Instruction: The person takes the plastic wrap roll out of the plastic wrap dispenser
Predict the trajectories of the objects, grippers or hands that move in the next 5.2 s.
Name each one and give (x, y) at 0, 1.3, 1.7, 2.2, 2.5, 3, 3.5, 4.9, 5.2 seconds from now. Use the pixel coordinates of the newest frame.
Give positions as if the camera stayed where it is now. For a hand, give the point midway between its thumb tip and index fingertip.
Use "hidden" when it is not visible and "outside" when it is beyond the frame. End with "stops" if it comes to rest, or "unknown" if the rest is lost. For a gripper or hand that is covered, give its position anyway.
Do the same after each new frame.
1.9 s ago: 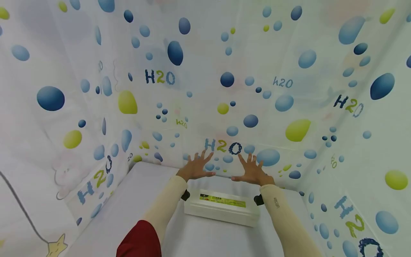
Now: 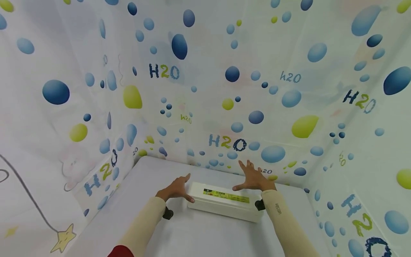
left hand: (187, 187) (189, 196) stops
right hand: (231, 174) (232, 183) (232, 188) (231, 194) (231, 195) (230, 197) (231, 200) stops

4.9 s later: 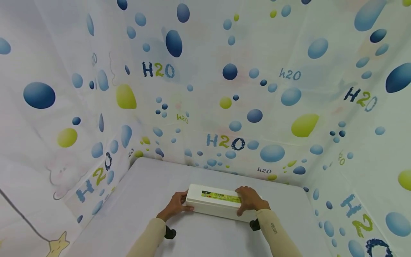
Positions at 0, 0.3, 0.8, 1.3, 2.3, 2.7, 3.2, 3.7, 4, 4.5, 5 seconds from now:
white dispenser lid with yellow-green label: (224, 197) (224, 196) (228, 193) (231, 192) (239, 189) (242, 188) (245, 189) (248, 189) (249, 189) (254, 189) (256, 189)
right hand: (231, 203) (231, 202) (235, 201) (239, 199) (246, 199) (248, 201) (251, 202) (254, 202) (255, 202) (259, 203) (261, 202)

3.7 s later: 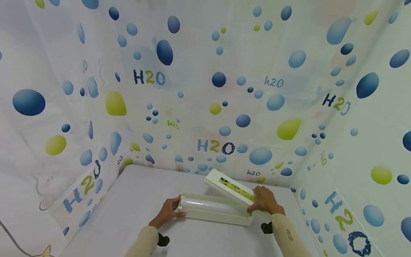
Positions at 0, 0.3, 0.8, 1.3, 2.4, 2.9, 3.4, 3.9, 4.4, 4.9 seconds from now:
white dispenser lid with yellow-green label: (239, 191) (240, 190) (244, 191) (246, 191) (251, 192) (251, 192) (253, 192) (254, 192) stops
right hand: (245, 204) (246, 204) (249, 205) (251, 204) (255, 206) (256, 206) (257, 207) (258, 207) stops

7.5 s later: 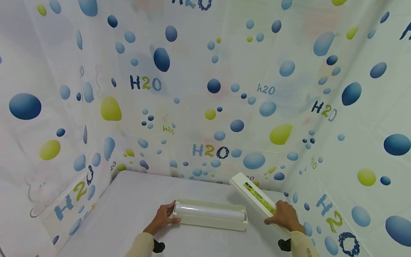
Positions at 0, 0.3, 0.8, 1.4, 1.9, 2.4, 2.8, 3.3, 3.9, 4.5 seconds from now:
white dispenser lid with yellow-green label: (260, 199) (262, 199) (263, 200) (266, 201) (269, 204) (270, 204) (272, 205) (273, 207) stops
right hand: (265, 216) (266, 217) (267, 218) (270, 219) (272, 222) (274, 222) (277, 223) (277, 226) (279, 228) (278, 229)

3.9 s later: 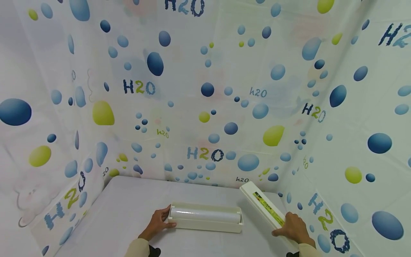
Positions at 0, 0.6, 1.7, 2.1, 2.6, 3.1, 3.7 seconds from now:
white dispenser lid with yellow-green label: (269, 209) (269, 210) (271, 214) (272, 215) (272, 217) (271, 218) (272, 221)
right hand: (274, 228) (274, 229) (275, 233) (276, 235) (277, 238) (276, 238) (276, 243)

